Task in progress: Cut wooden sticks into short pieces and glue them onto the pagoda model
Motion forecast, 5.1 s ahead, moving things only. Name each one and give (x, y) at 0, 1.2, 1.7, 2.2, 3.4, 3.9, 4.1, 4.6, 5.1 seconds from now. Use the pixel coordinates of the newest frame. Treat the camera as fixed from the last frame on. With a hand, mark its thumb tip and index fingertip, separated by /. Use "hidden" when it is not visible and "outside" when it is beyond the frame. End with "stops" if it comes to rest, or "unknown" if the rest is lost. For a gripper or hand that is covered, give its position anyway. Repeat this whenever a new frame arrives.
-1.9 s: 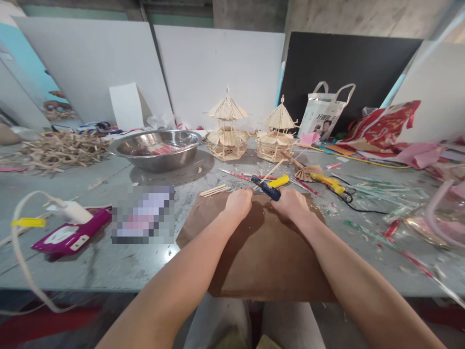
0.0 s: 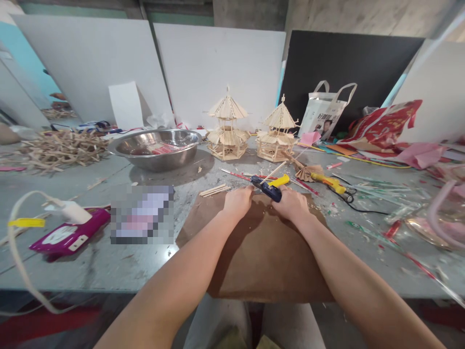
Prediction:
blue-handled cutter: (268, 189) (269, 188) (268, 189) (269, 187) (273, 208) (281, 210) stops
bunch of short wooden sticks: hidden hidden hidden hidden (261, 191) (271, 203) stops
left hand: (253, 194)/(252, 191) (253, 192)/(254, 191) (252, 192)/(252, 191) (255, 190)/(254, 193) (262, 197)/(264, 191) (264, 208)/(272, 197) stops
right hand: (274, 201)/(277, 193) (274, 203)/(275, 187) (274, 203)/(275, 187) (275, 200)/(276, 188) (273, 196)/(276, 202) (291, 175)/(286, 180) (290, 166)/(290, 168) (289, 175)/(290, 176) (290, 177)/(290, 178)

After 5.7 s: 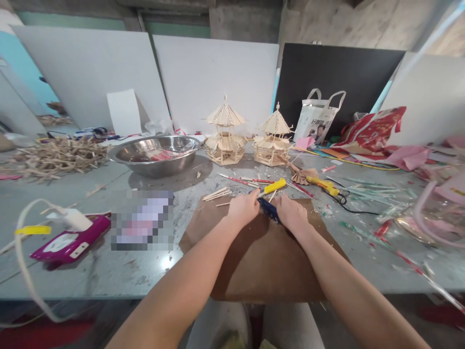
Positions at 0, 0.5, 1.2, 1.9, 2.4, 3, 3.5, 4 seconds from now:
blue-handled cutter: (270, 209) (263, 205) (292, 193) (300, 192) (301, 201) stops
bunch of short wooden sticks: (260, 196) (240, 198) (236, 190) (241, 193) (250, 195) (255, 200) (262, 202) (263, 202)
left hand: (255, 202)/(257, 192) (236, 200)/(233, 202) (240, 192)/(241, 187) (247, 192)/(248, 190) (258, 195)/(259, 195) (260, 204)/(262, 202) (267, 207)/(269, 209) (267, 208)/(270, 209)
right hand: (277, 197)/(279, 204) (265, 214)/(271, 211) (288, 193)/(281, 195) (290, 195)/(306, 187) (274, 205)/(266, 205) (272, 196)/(268, 194) (267, 203)/(262, 199) (266, 203)/(260, 198)

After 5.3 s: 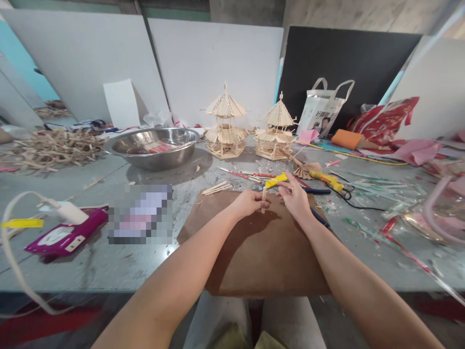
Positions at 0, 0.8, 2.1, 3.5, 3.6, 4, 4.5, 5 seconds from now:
bunch of short wooden sticks: (264, 198) (268, 200) (227, 174) hidden hidden hidden hidden hidden
left hand: (270, 205)/(271, 204) (272, 205)/(275, 206) (222, 180)/(224, 184) (250, 180)/(250, 180) unknown
right hand: (280, 187)/(279, 177) (266, 197)/(266, 196) (263, 204)/(263, 192) (256, 211)/(256, 201) stops

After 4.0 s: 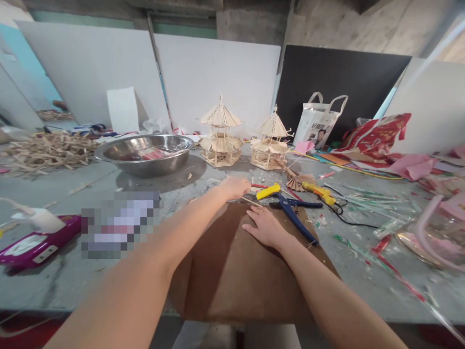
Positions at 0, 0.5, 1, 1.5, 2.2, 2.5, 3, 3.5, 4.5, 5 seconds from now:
pair of wooden chopsticks: hidden hidden hidden hidden hidden hidden (236, 177) (245, 154) (246, 192) (255, 197)
red and clear plastic wrapper: hidden hidden hidden hidden hidden hidden (236, 177) (245, 154) (249, 208) (254, 212)
left hand: (246, 191)/(247, 192) (240, 198)/(242, 199) (251, 187)/(251, 188) (253, 186)/(252, 186) (240, 178)/(239, 179) (237, 194)/(240, 194) (243, 186)/(244, 188) (248, 168)/(250, 164) (252, 192)/(255, 199) (260, 202)/(261, 210)
right hand: (244, 226)/(247, 213) (244, 226)/(246, 213) (244, 225)/(247, 212) (245, 225)/(247, 212) (246, 225)/(247, 211) (245, 225)/(247, 212) (245, 226)/(246, 211) (248, 217)/(248, 204) (248, 217)/(246, 225) (250, 220)/(251, 229)

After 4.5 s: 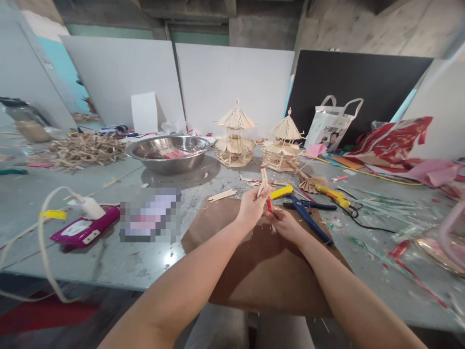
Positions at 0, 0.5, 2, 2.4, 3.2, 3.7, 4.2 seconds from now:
pair of wooden chopsticks: (266, 188) (274, 193) (302, 199) (300, 200) (291, 200) (311, 193) (323, 194)
red and clear plastic wrapper: (269, 203) (273, 208) (290, 208) (289, 210) (282, 210) (288, 209) (262, 195)
left hand: (271, 189)/(272, 196) (278, 199)/(278, 207) unknown
right hand: (265, 213)/(262, 221) (266, 216)/(266, 225) (299, 193)/(286, 201) (303, 192)/(291, 201) (287, 195)/(283, 204) (308, 188)/(299, 194) (355, 188)/(335, 191)

